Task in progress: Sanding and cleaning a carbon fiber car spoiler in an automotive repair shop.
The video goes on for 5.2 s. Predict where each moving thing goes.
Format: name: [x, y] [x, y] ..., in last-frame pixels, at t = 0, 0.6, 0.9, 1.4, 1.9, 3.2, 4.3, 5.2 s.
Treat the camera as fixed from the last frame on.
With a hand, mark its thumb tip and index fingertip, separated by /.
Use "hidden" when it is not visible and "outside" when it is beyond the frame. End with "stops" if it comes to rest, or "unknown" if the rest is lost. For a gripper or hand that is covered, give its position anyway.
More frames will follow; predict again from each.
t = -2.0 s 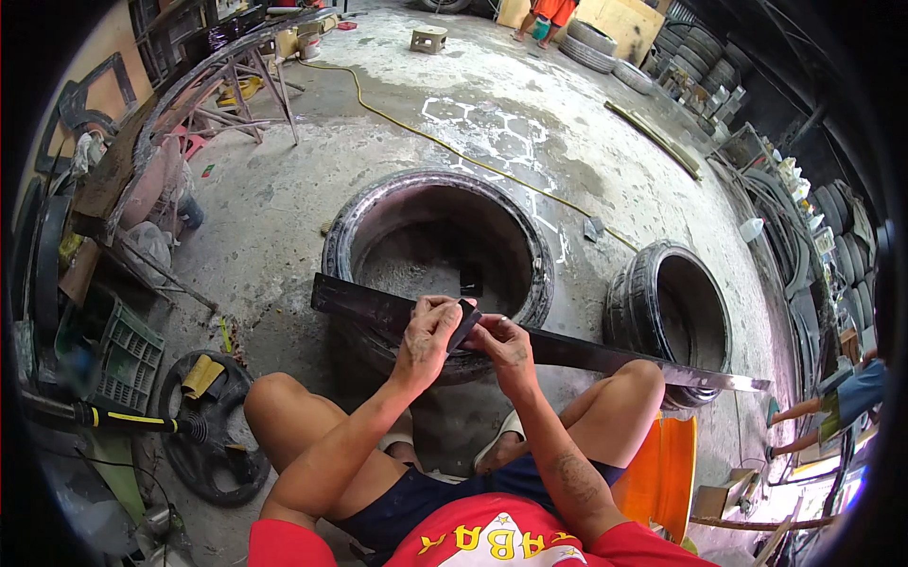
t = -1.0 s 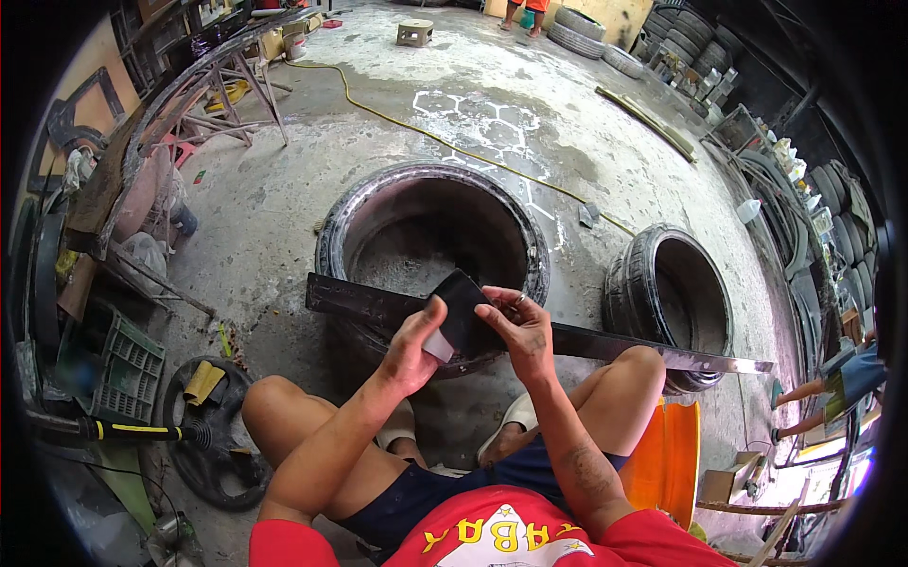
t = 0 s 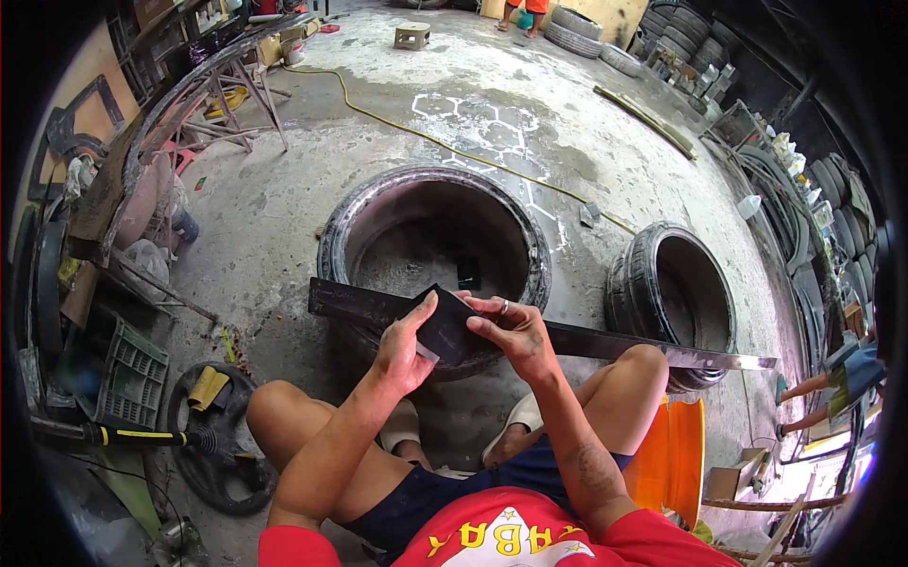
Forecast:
long black carbon fiber spoiler: [560, 339] [560, 339] [560, 339] [560, 339] [560, 339] [541, 334] [502, 323] [505, 321]
yellow sanding block wrapped in black sandpaper: [445, 326] [443, 321] [444, 323] [434, 322] [437, 323] [367, 308] [453, 316] [479, 331]
left hand: [429, 292]/[462, 294] [425, 287]/[457, 292] [424, 288]/[453, 292] [415, 288]/[443, 293] [419, 290]/[435, 295] [384, 302]/[372, 295] [453, 314]/[443, 307] [477, 329]/[467, 319]
right hand: [471, 323]/[463, 303] [470, 318]/[460, 303] [468, 318]/[458, 299] [461, 325]/[453, 301] [463, 322]/[451, 297] [531, 357]/[525, 305] [504, 352]/[501, 304] [506, 346]/[502, 302]

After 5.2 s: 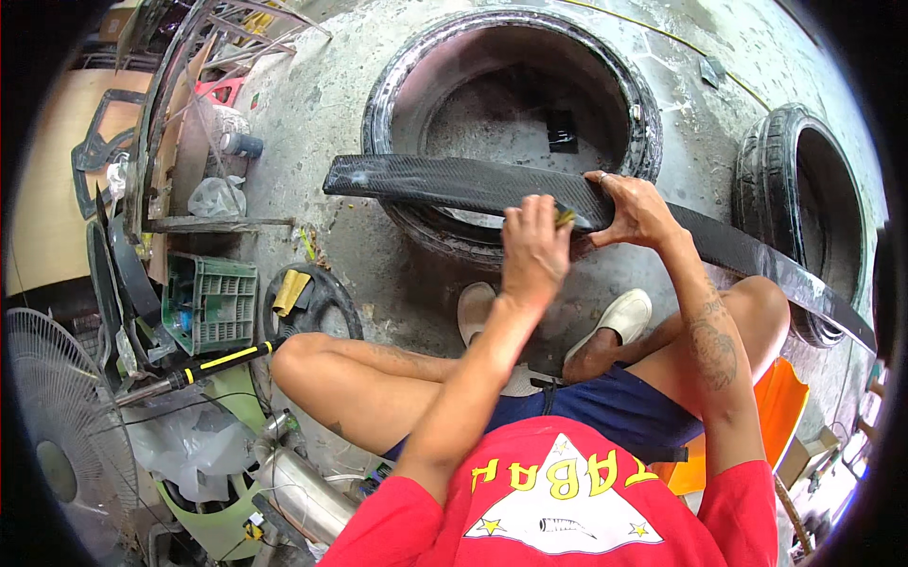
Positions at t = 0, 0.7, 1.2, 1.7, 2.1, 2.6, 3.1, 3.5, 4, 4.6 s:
yellow sanding block wrapped in black sandpaper: [553, 218] [385, 191] [523, 209] [564, 225] [564, 222] [509, 194] [497, 194] [540, 218] [454, 186] [482, 201]
left hand: [551, 216]/[537, 202] [433, 180]/[417, 178] [529, 206]/[513, 199] [560, 224]/[542, 207] [557, 216]/[539, 207] [519, 193]/[503, 183] [515, 198]/[500, 187] [538, 215]/[526, 198] [485, 192]/[471, 184] [499, 211]/[493, 194]

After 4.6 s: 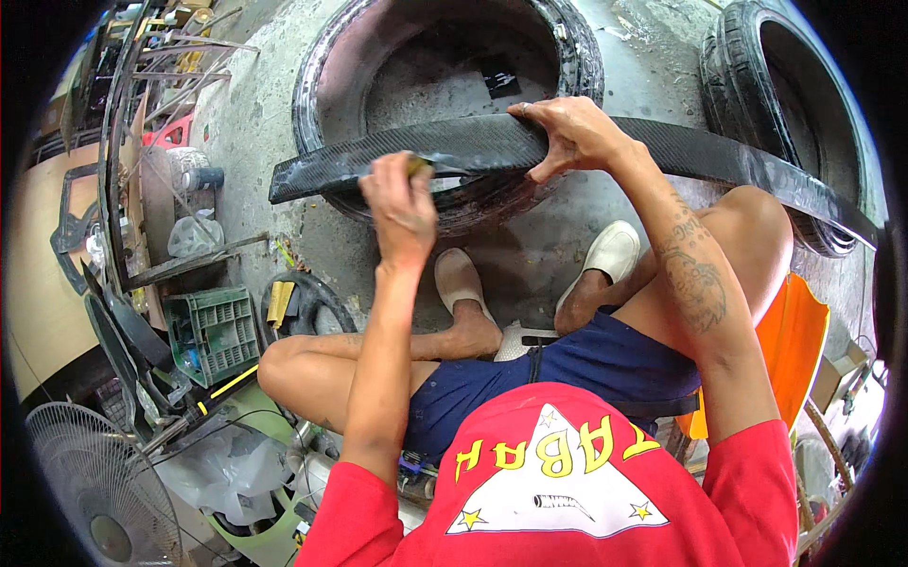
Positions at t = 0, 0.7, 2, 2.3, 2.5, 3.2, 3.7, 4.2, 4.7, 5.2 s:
long black carbon fiber spoiler: [550, 142] [548, 141] [548, 143] [542, 143] [532, 141] [541, 149] [544, 146] [546, 143] [527, 143] [525, 144]
yellow sanding block wrapped in black sandpaper: [411, 169] [451, 171] [438, 142] [395, 147] [330, 154] [473, 138] [484, 131] [381, 135] [294, 173] [258, 197]
left hand: [432, 173]/[421, 158] [457, 173]/[442, 161] [436, 142]/[418, 137] [413, 138]/[399, 135] [375, 142]/[364, 140] [465, 139]/[449, 130] [479, 132]/[462, 122] [399, 131]/[387, 128] [329, 153]/[323, 152] [280, 180]/[274, 180]
right hand: [539, 172]/[514, 107] [537, 175]/[512, 108] [545, 181]/[528, 113] [541, 181]/[524, 112] [534, 179]/[517, 113] [547, 185]/[530, 120] [544, 183]/[529, 119] [542, 177]/[527, 115] [541, 180]/[524, 117] [528, 182]/[503, 118]

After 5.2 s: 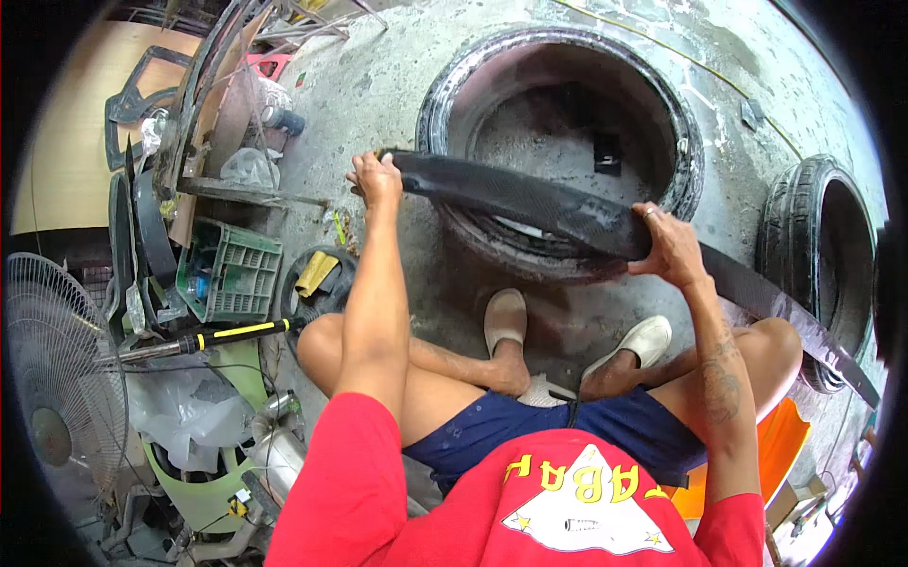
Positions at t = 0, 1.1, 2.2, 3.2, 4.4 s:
long black carbon fiber spoiler: [638, 234] [676, 259] [674, 254] [646, 229] [638, 226]
yellow sanding block wrapped in black sandpaper: [377, 160] [566, 198] [500, 171] [583, 206] [531, 167]
left hand: [407, 156]/[400, 153] [575, 196]/[563, 193] [518, 169]/[502, 169] [569, 190]/[552, 191] [557, 169]/[544, 167]
right hand: [626, 264]/[632, 206] [669, 286]/[673, 234] [668, 280]/[672, 230] [630, 251]/[634, 202] [630, 251]/[635, 198]

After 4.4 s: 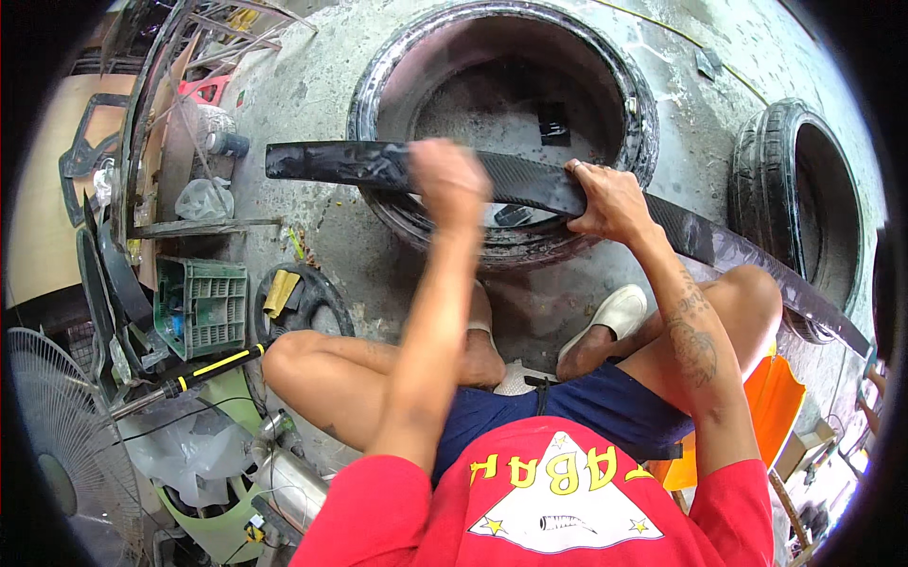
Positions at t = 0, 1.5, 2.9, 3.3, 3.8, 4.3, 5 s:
yellow sanding block wrapped in black sandpaper: [447, 155] [435, 153] [391, 147] [318, 147] [285, 164] [377, 174] [446, 173]
left hand: [476, 151]/[461, 151] [447, 148]/[433, 152] [424, 144]/[412, 147] [348, 139]/[338, 142] [312, 150]/[302, 157] [415, 162]/[402, 168] [465, 170]/[446, 164]

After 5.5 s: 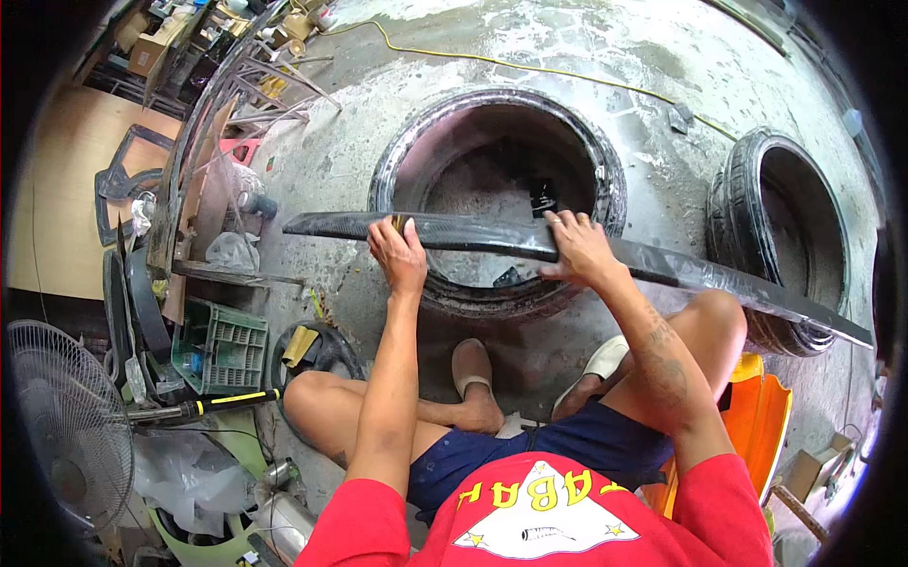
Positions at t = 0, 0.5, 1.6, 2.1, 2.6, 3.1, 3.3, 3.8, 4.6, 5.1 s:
long black carbon fiber spoiler: [582, 247] [583, 254] [592, 267] [584, 262] [593, 268] [586, 261] [592, 264] [592, 263] [590, 261] [584, 252]
yellow sanding block wrapped in black sandpaper: [397, 227] [427, 226] [475, 225] [457, 217] [541, 240] [460, 219] [530, 232] [480, 224] [460, 228] [408, 220]
left hand: [413, 219]/[396, 216] [452, 226]/[441, 230] [484, 228]/[473, 224] [488, 221]/[477, 218] [538, 243]/[527, 237] [480, 222]/[472, 221] [527, 234]/[517, 235] [488, 227]/[478, 222] [473, 232]/[465, 232] [428, 218]/[411, 216]
right hand: [554, 268]/[556, 218] [567, 258]/[560, 230] [556, 256]/[555, 235] [553, 255]/[552, 234] [563, 259]/[561, 238] [559, 254]/[558, 232] [564, 259]/[562, 236] [559, 257]/[555, 232] stops

